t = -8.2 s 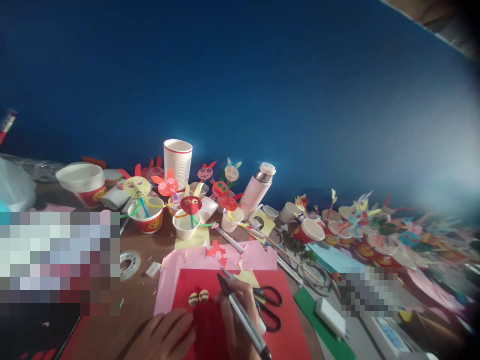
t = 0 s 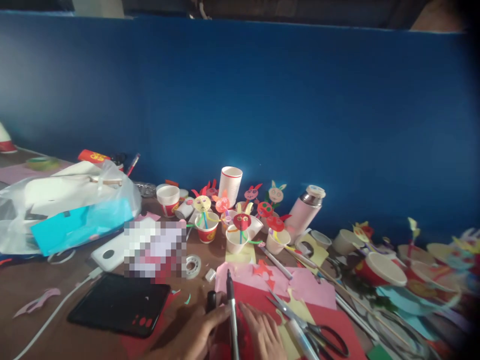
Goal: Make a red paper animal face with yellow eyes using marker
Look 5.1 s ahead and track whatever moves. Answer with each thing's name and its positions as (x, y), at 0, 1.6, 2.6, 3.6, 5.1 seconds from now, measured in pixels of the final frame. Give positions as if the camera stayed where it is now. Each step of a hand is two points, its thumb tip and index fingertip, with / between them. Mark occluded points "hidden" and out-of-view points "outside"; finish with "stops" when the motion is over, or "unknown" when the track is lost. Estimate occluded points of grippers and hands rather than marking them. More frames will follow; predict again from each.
black and silver marker: (233, 318) (237, 313) (240, 320) (251, 351) (325, 330)
black marker cap: (211, 300) (214, 310) (211, 302) hidden outside
right hand: (252, 332)/(240, 304) (243, 345)/(232, 325) (241, 344)/(236, 340) outside/(244, 329) (304, 316)/(303, 310)

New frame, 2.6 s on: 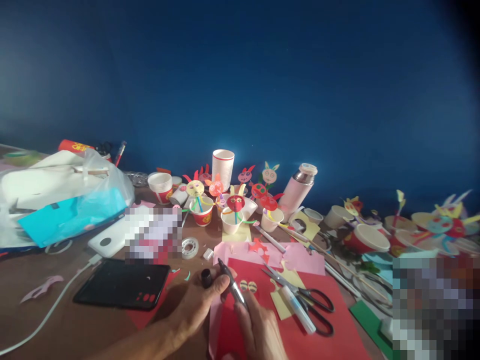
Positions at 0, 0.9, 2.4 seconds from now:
black and silver marker: (235, 290) (245, 314) (312, 292)
black marker cap: (206, 277) hidden (235, 349)
right hand: (236, 309)/(233, 306) (236, 327)/(238, 297) (293, 282)/(292, 277)

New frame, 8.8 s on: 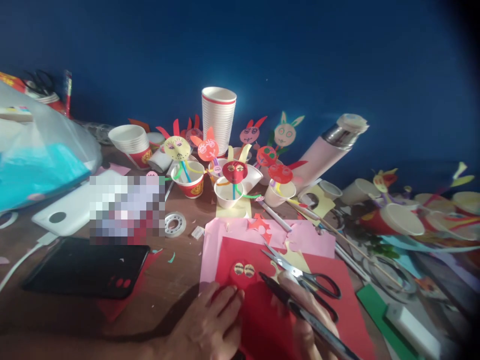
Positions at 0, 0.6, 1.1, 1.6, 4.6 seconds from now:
black and silver marker: (307, 316) (256, 319) (273, 307) (296, 300) hidden
left hand: (242, 334)/(239, 323) (240, 325)/(239, 322) (238, 317)/(234, 314) (239, 328)/(238, 318) outside/(240, 323)
right hand: (301, 325)/(280, 281) (254, 320)/(241, 292) (258, 296)/(254, 282) (268, 286)/(268, 294) unknown

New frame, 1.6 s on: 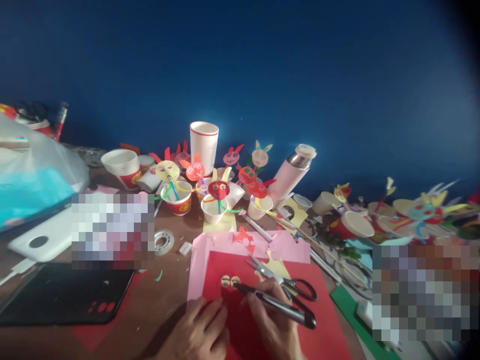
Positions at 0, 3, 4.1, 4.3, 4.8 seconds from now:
black and silver marker: (276, 303) hidden (263, 304) stops
left hand: (226, 342)/(226, 333) outside/(227, 337) outside/(227, 338) outside/(226, 339) outside/(226, 339)

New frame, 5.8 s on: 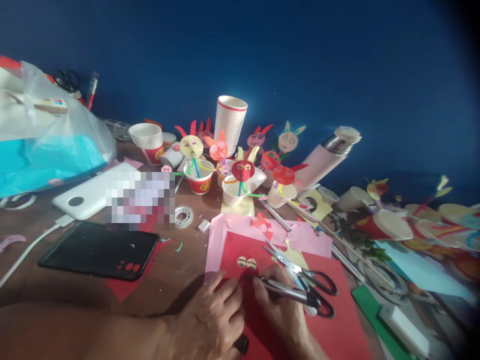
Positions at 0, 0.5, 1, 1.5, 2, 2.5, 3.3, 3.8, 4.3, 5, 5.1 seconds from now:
black and silver marker: (282, 289) (286, 292) (290, 294) (293, 293) (295, 295) (305, 319) (274, 320) (277, 312) (280, 310) (437, 329) (478, 348)
black marker cap: (242, 344) (242, 344) (242, 344) (242, 344) (242, 344) (240, 342) (238, 339) (237, 334) (236, 334) (234, 321) (235, 321)
left hand: (247, 340)/(242, 313) (248, 341)/(241, 312) (248, 334)/(243, 311) (250, 335)/(243, 310) (250, 344)/(244, 311) (247, 342)/(243, 311) (245, 352)/(245, 314) (243, 350)/(244, 314) (238, 342)/(243, 313) (223, 312)/(242, 306) (225, 311)/(243, 307)
right hand: (257, 277)/(262, 290) (261, 277)/(266, 290) (261, 278)/(266, 291) (263, 278)/(267, 289) (264, 280)/(269, 291) (285, 299)/(289, 291) (265, 290)/(256, 285) (266, 285)/(262, 285) (265, 286)/(263, 286) (412, 305)/(391, 285) (472, 337)/(439, 310)

